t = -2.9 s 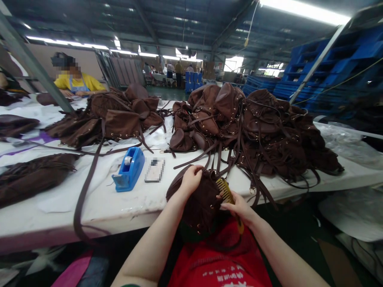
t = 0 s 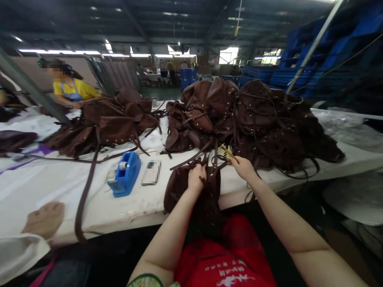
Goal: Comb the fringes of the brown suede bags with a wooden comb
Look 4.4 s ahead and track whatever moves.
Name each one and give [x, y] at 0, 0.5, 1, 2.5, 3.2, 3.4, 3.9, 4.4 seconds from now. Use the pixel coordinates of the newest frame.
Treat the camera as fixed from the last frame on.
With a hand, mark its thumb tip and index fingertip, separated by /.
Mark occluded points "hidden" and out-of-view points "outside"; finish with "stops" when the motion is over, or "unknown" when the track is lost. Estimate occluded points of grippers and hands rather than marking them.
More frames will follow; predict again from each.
wooden wide-tooth comb: [228, 155] [221, 158] [196, 174] [209, 146] [190, 178] [192, 176] [200, 161] [193, 160]
brown fringed suede bag: [193, 194] [191, 195] [191, 200] [195, 195] [190, 202] stops
left hand: [206, 169]/[203, 171] [200, 180]/[192, 169] [193, 193]/[174, 179] [196, 175]/[198, 176] [193, 190]/[175, 179] [194, 191]/[177, 180] [193, 190]/[178, 178] [193, 172]/[195, 174]
right hand: [231, 158]/[229, 162] [224, 162]/[223, 166] [202, 176]/[204, 179] [212, 149]/[213, 153] [196, 178]/[198, 179] [199, 178]/[199, 178] [202, 163]/[204, 164] [197, 162]/[200, 165]

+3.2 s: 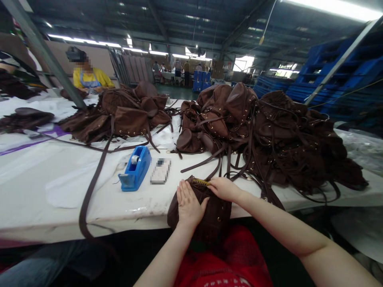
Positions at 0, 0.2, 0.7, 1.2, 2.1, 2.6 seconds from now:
wooden wide-tooth comb: [202, 183] [203, 181] [213, 167] [206, 165] [203, 179] [202, 182]
brown fringed suede bag: [200, 209] [200, 208] [201, 208] [201, 207] [192, 215] [189, 213]
left hand: [205, 196]/[187, 181] [205, 197]/[188, 183] [205, 196]/[190, 181] [206, 177]/[207, 179] [204, 200]/[185, 178] [201, 198]/[187, 176]
right hand: [210, 184]/[210, 186] [211, 184]/[210, 185] [216, 169]/[217, 170] [211, 167]/[212, 170] [207, 186]/[208, 191] [214, 182]/[212, 184]

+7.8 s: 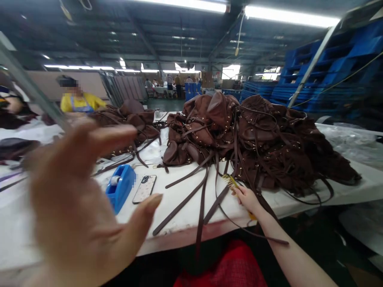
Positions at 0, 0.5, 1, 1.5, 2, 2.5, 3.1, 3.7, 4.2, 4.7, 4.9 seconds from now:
wooden wide-tooth comb: [233, 183] [218, 166] [204, 149] [226, 243] [279, 227] [252, 218] outside [261, 270] [232, 216] [200, 233] [206, 251]
brown fringed suede bag: hidden hidden hidden [221, 208] [193, 192] [210, 212] [215, 217] [216, 207] [207, 209] [206, 208] [209, 208]

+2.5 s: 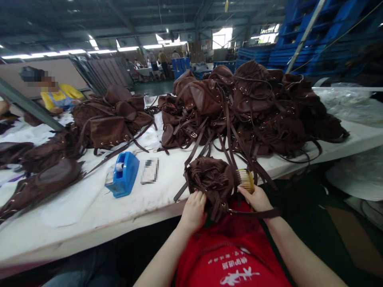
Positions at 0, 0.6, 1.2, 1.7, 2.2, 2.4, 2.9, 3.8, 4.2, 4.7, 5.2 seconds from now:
wooden wide-tooth comb: [247, 181] [272, 236] [254, 217] [229, 181] [203, 198] [209, 210] [209, 189] [211, 205] [212, 203] [210, 224] [218, 158]
brown fringed suede bag: [209, 182] [214, 185] [214, 177] [207, 179] [206, 179] [209, 178] [203, 178] [210, 180] [210, 180] [204, 178] [201, 181]
left hand: [203, 213]/[209, 198] [214, 196]/[216, 196] [200, 175]/[206, 175] [201, 177]/[210, 179] [195, 175]/[207, 180] [196, 173]/[206, 180] [203, 175]/[216, 185] [204, 188]/[207, 188] [203, 186]/[206, 187] [202, 182]/[205, 185] [218, 201]/[223, 196]
right hand: [239, 189]/[239, 189] [281, 260]/[280, 261] [256, 218]/[256, 227] [235, 184]/[235, 187] [208, 205]/[217, 201] [213, 217]/[224, 215] [212, 196]/[214, 202] [214, 209]/[223, 210] [215, 210]/[223, 211] [216, 233]/[226, 229] [220, 161]/[223, 164]

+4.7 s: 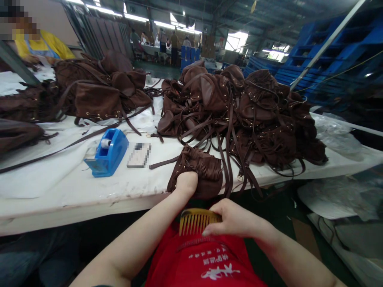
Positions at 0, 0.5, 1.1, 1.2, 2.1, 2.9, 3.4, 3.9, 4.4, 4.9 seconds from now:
wooden wide-tooth comb: [199, 220] [216, 156] [204, 207] [206, 211] [201, 223] [188, 191] [207, 185] [199, 222] [209, 198] [222, 184]
brown fringed suede bag: [197, 174] [199, 175] [202, 179] [201, 182] [200, 181] [199, 174] [198, 177] [200, 183] stops
left hand: [195, 177]/[197, 181] [214, 199]/[218, 195] [181, 156]/[193, 159] [185, 157]/[196, 160] [183, 157]/[194, 161] [207, 171]/[201, 176] [203, 176]/[213, 179] [196, 164]/[206, 172] [215, 183]/[206, 194] [211, 188]/[204, 199]
right hand: [206, 230]/[215, 228] [217, 160]/[219, 163] [211, 215]/[218, 211] [217, 215]/[218, 213] [206, 230]/[215, 228] [193, 197]/[202, 201] [209, 188]/[216, 191] [202, 228]/[212, 226] [211, 205]/[215, 209] [223, 194]/[225, 198]

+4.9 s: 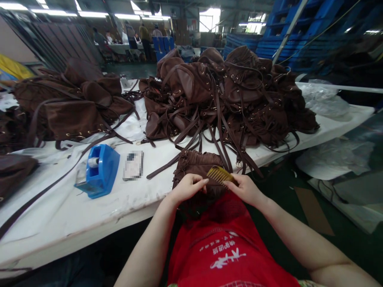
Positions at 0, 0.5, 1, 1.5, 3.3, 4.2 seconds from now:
wooden wide-tooth comb: [221, 175] [218, 191] [217, 214] [221, 193] [225, 184] [219, 193]
left hand: [210, 183]/[206, 194] [208, 164]/[217, 172] [215, 168]/[220, 171] [226, 183]/[216, 189] [215, 178]/[213, 179] [232, 181]/[223, 185]
right hand: [223, 185]/[226, 188] [220, 193]/[227, 195] [220, 225]/[225, 225] [222, 204]/[226, 205] [225, 192]/[230, 196] [222, 197]/[227, 202]

